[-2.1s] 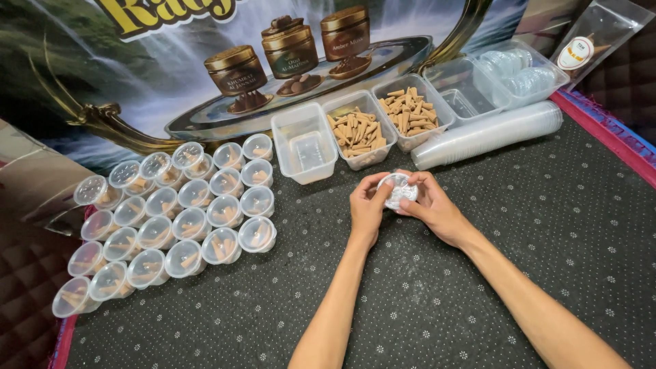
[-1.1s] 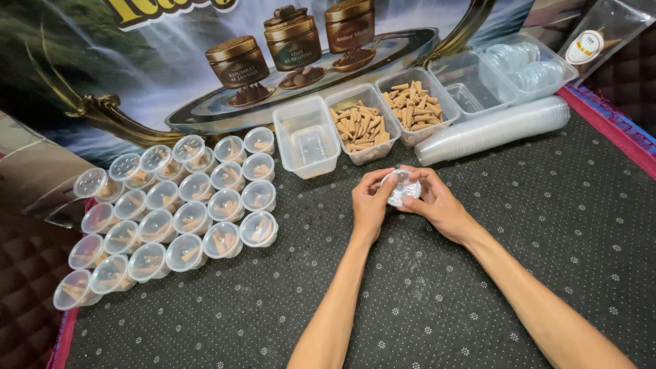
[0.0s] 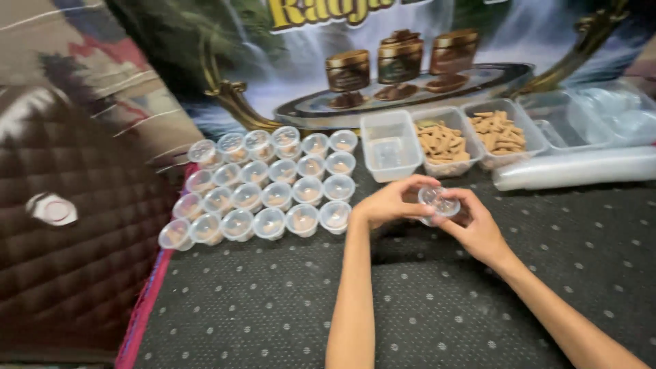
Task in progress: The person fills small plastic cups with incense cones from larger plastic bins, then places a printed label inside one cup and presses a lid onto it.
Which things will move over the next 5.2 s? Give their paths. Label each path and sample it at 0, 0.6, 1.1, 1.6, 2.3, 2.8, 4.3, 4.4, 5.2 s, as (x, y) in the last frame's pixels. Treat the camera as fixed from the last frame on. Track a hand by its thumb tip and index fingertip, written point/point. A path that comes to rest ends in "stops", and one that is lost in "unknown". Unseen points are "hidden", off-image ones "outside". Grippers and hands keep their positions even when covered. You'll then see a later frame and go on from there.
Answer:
small lidded plastic cup with label: (439, 203) (316, 136) stops
left hand: (435, 211)/(438, 184) (324, 156)/(306, 143) (327, 159)/(310, 146) (373, 159)/(360, 144) (528, 191)/(513, 171) (506, 191)/(502, 168) (436, 209)/(424, 177) stops
right hand: (434, 221)/(443, 194) (315, 150)/(320, 131) (310, 149)/(314, 129) (362, 152)/(352, 137) (534, 192)/(535, 180) (532, 192)/(531, 177) (470, 158)/(468, 152) (464, 154)/(464, 151) (444, 158)/(454, 165)

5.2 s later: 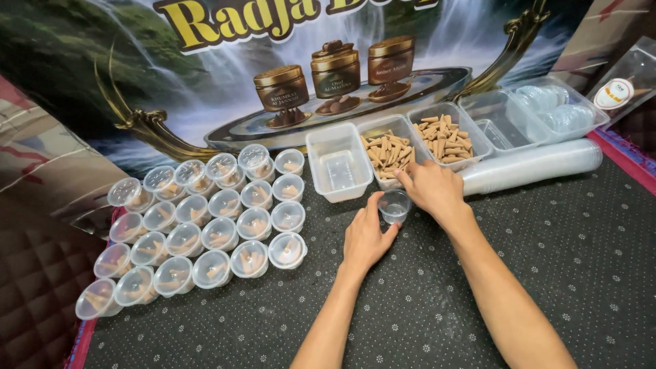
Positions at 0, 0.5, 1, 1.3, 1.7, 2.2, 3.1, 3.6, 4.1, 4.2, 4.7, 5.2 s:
right hand: (398, 171)/(410, 175) (397, 171)/(402, 176) (393, 171)/(398, 178) (392, 172)/(395, 178) (391, 173)/(396, 181) (401, 169)/(399, 167) (393, 208)/(391, 206) (415, 163)/(412, 156) (393, 169)/(401, 181) (392, 168)/(400, 182) (396, 165)/(399, 169) (396, 195)/(390, 190)

